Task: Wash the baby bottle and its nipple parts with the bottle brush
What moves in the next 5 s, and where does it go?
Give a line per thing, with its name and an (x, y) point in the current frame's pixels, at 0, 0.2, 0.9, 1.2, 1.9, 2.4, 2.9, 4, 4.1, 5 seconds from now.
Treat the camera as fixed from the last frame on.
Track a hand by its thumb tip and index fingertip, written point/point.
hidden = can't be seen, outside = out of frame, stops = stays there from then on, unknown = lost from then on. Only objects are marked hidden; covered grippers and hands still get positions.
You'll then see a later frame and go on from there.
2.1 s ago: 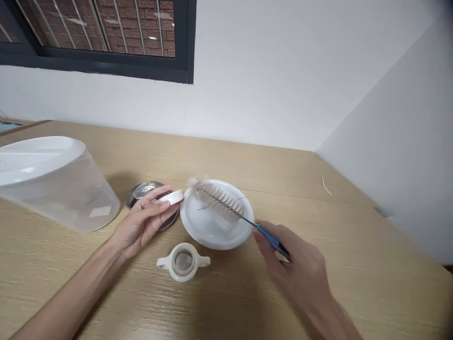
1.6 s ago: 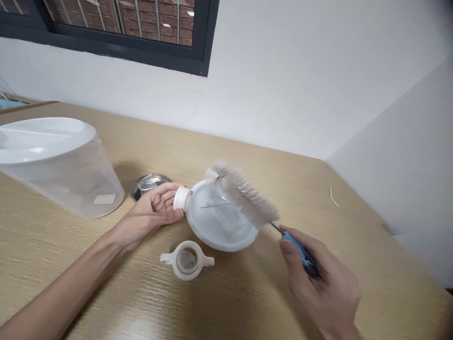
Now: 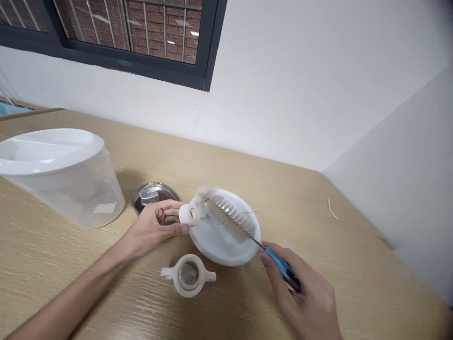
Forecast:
bottle brush with blue handle: (246, 232) (244, 237) (249, 231) (245, 238) (248, 233) (239, 236) (245, 233) (256, 232) (246, 237) (256, 228)
left hand: (195, 232)/(194, 211) (195, 232)/(197, 211) (196, 231)/(197, 210) (193, 222)/(194, 205) (192, 220)/(193, 200) (193, 222)/(198, 205) (192, 231)/(190, 202) (192, 228)/(186, 203) (192, 227)/(188, 203) (195, 227)/(190, 208)
right hand: (266, 259)/(263, 250) (267, 262)/(262, 252) (269, 257)/(265, 248) (269, 260)/(264, 251) (272, 261)/(266, 250) (264, 260)/(260, 248) (268, 260)/(262, 249) (277, 258)/(273, 249) (268, 263)/(264, 251) (276, 254)/(273, 247)

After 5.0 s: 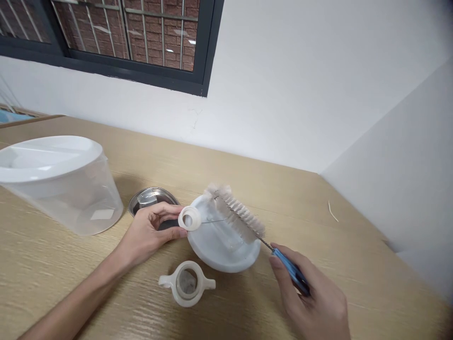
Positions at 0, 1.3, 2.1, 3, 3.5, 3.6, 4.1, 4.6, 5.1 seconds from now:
bottle brush with blue handle: (255, 232) (244, 237) (251, 239) (239, 242) (239, 241) (244, 237) (253, 232) (250, 240) (259, 227)
small white screw ring: (189, 218) (181, 214) (182, 219) (182, 220) (182, 219) (184, 218) (185, 215) (182, 218) (162, 198)
left hand: (192, 233)/(188, 213) (183, 228)/(180, 197) (186, 232)/(182, 209) (184, 234)/(183, 210) (179, 219)/(187, 207) (180, 218)/(187, 205) (183, 226)/(179, 198) (185, 235)/(175, 195) (170, 208)/(161, 184)
right hand: (275, 259)/(272, 251) (266, 265)/(262, 254) (274, 267)/(270, 255) (264, 269)/(260, 255) (260, 270)/(256, 257) (265, 267)/(262, 254) (274, 261)/(270, 251) (269, 265)/(263, 255) (278, 258)/(281, 251)

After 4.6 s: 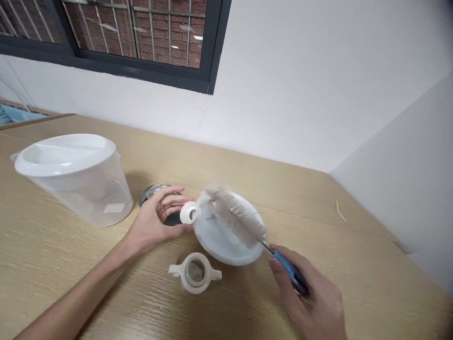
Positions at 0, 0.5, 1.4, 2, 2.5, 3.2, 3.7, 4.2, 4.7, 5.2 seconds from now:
bottle brush with blue handle: (256, 235) (265, 223) (272, 219) (289, 220) (268, 225) (269, 234) stops
small white screw ring: (190, 212) (170, 193) (175, 197) stops
thin wire straw brush: (231, 213) (231, 213) (231, 213) (231, 213) (231, 213) (236, 212) (265, 186) (294, 182) (251, 205) (247, 205)
clear nipple piece with weighted straw: (234, 230) (234, 230) (234, 230) (233, 234) (231, 219) (210, 215) (209, 219) (209, 223) stops
left hand: (194, 228)/(183, 190) (178, 202)/(170, 180) (181, 201)/(182, 193) (229, 241)/(243, 236) (238, 230)/(238, 219) (219, 225)/(216, 208) (214, 228)/(210, 210) (215, 231)/(210, 215) (215, 236)/(210, 220) (215, 236)/(209, 217)
right hand: (274, 259)/(269, 249) (284, 253)/(286, 246) (294, 250)/(298, 243) (303, 239)/(301, 242) (283, 228)/(282, 218) (262, 211)/(261, 217) (307, 198)/(306, 203) (367, 164)/(376, 178) (291, 184)/(301, 188) (277, 189)/(289, 195)

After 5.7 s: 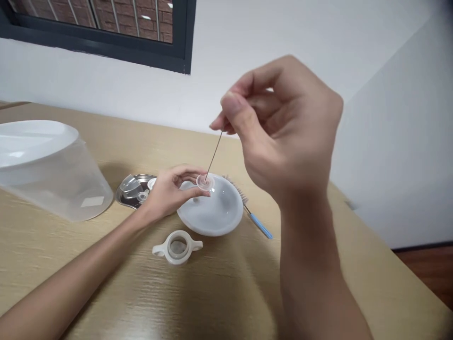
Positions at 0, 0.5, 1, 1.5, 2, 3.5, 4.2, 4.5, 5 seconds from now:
thin wire straw brush: (215, 151) (230, 145) (220, 155) (221, 159) (289, 132) (248, 148) (204, 174) (226, 154) (278, 133)
clear nipple piece with weighted straw: (205, 184) (225, 174) (218, 168) (218, 175) (214, 186) (217, 182) (203, 158) (217, 175) (215, 187)
left hand: (212, 194)/(207, 174) (236, 186)/(226, 162) (227, 174)/(217, 156) (228, 187)/(216, 168) (220, 191)/(215, 180) (225, 188)/(220, 171) (214, 166)/(202, 149) (228, 186)/(218, 166) (222, 190)/(217, 178)
right hand: (229, 99)/(238, 114) (224, 98)/(231, 109) (218, 131)/(220, 136) (224, 129)/(225, 135) (362, 68)/(361, 81) (261, 109)/(263, 117) (204, 140)/(202, 145) (232, 114)/(236, 124) (382, 34)/(343, 76)

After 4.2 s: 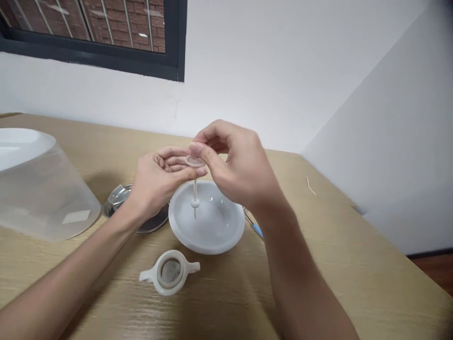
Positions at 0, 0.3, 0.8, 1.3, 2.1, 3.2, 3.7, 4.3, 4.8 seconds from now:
thin wire straw brush: (195, 184) (219, 161) (278, 134) (258, 139) (249, 137) (200, 162) (271, 135) (247, 142) (206, 158)
clear nipple piece with weighted straw: (195, 165) (212, 184) (211, 197) (209, 193) (210, 192) (200, 178) (208, 193) (208, 192) (202, 177)
left hand: (208, 174)/(194, 156) (225, 196)/(213, 173) (219, 200)/(213, 187) (217, 197)/(213, 183) (218, 197)/(213, 184) (214, 187)/(203, 168) (213, 197)/(210, 186) (217, 194)/(210, 183) (212, 181)/(205, 166)
right hand: (194, 144)/(193, 150) (225, 113)/(229, 125) unknown

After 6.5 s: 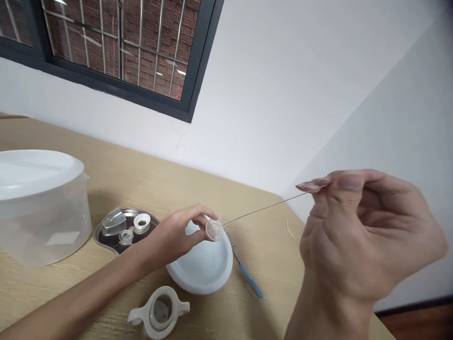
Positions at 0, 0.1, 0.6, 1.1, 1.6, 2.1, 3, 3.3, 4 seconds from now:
thin wire straw brush: (265, 208) (262, 207) (256, 206) (256, 207) (257, 207) (221, 208) (232, 210) (272, 207) (251, 210)
left hand: (210, 231)/(215, 222) (208, 230)/(217, 222) (208, 231)/(217, 221) (207, 229)/(217, 221) (206, 231)/(218, 222) (212, 225)/(213, 212) (219, 238)/(215, 211) (209, 236)/(211, 215) (213, 234)/(212, 213)
right hand: (333, 169)/(346, 174) (324, 170)/(339, 176) (316, 170)/(318, 175) (309, 174)/(320, 177) (307, 176)/(319, 176) (230, 184)/(229, 188) (249, 180)/(248, 184) (333, 172)/(326, 177) (284, 177)/(285, 183)

